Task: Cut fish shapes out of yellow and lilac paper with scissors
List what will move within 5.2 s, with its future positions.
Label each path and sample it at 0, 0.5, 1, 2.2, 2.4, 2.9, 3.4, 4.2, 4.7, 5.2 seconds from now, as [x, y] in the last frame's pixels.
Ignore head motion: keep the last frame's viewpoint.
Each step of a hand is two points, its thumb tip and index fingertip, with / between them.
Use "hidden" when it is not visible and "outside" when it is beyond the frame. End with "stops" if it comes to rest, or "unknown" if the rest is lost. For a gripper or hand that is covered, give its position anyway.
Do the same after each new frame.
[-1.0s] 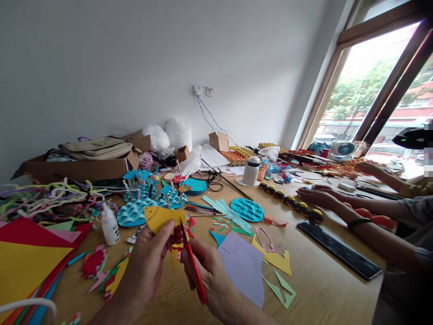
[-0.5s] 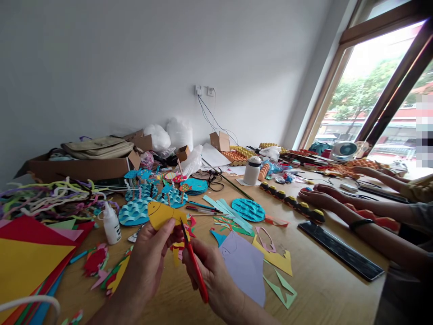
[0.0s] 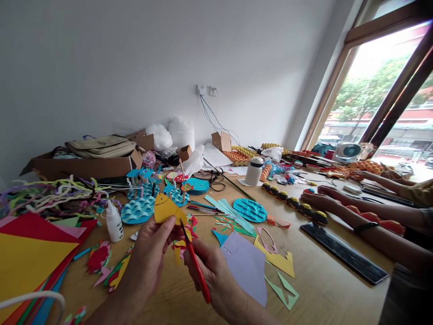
left hand: [181, 216]/[178, 217] [185, 220]/[182, 221] [187, 220]/[185, 224] [183, 219]/[181, 218] [182, 218]/[181, 218] [181, 219]/[181, 220] [181, 219]/[182, 223] [183, 221]/[185, 225] [179, 218]/[181, 220] [180, 219]/[181, 222]

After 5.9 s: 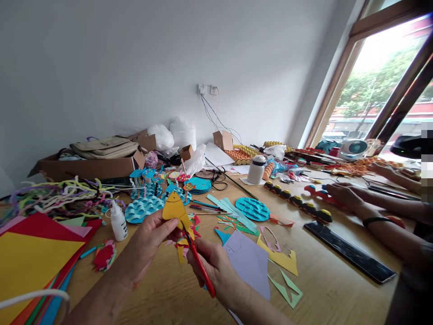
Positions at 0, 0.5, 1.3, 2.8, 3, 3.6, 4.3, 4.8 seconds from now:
yellow paper fish: [175, 209] [175, 210] [175, 210] [174, 213] [175, 215] [179, 221] stops
left hand: [181, 219]/[184, 219] [181, 219]/[184, 222] [181, 219]/[183, 224] [179, 218]/[180, 216] [181, 217]/[179, 217] [187, 222]/[187, 227] [189, 223]/[179, 218] [190, 224]/[185, 220]
right hand: [185, 251]/[192, 267] [186, 249]/[193, 268] [188, 253]/[194, 266] [186, 250]/[193, 266] [187, 244]/[190, 264] [196, 240]/[190, 264] [192, 245]/[187, 264] [193, 244]/[186, 263]

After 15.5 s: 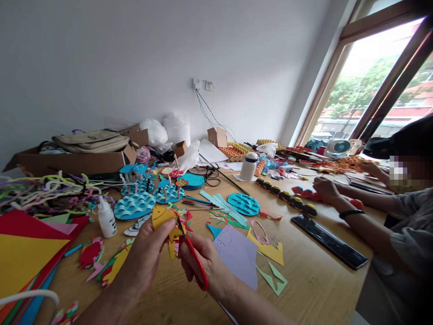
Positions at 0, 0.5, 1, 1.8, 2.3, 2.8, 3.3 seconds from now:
yellow paper fish: [166, 218] [166, 217] [163, 216] [156, 247] [132, 268] [132, 280] [113, 271]
red-handled scissors: [191, 248] [190, 247] [190, 247] [187, 226] [174, 229] [177, 223] [190, 240]
left hand: [179, 217]/[176, 218] [178, 218]/[177, 218] [174, 215]/[173, 219] [162, 225]/[172, 224] [147, 248]/[145, 234] [148, 253]/[145, 254] [113, 260]/[119, 255]
right hand: [179, 237]/[183, 258] [178, 239]/[183, 259] [177, 239]/[182, 260] [166, 243]/[177, 228] [158, 247]/[168, 234] [155, 242]/[168, 226] [180, 256]/[185, 247]

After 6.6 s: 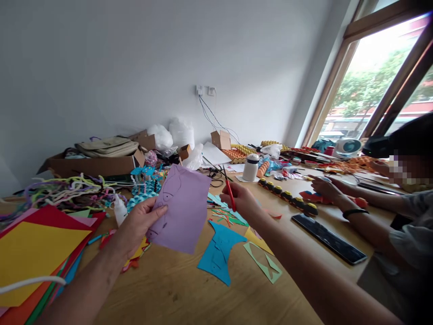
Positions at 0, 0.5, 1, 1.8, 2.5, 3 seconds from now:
red-handled scissors: [229, 190] [211, 202] [212, 209] [200, 221] [214, 206] [211, 208]
lilac paper sheet with fish outlines: [180, 209] [177, 207] [179, 223] [150, 183] [155, 195] [154, 196]
left hand: [171, 207]/[172, 200] [162, 206]/[162, 203] [165, 210]/[164, 218] [153, 197]/[148, 190] [164, 207]/[161, 209] [159, 205]/[162, 208]
right hand: [219, 195]/[223, 196] [198, 209]/[201, 202] [203, 218]/[207, 213] [181, 226]/[190, 226] [196, 207]/[205, 208] [194, 211]/[203, 209]

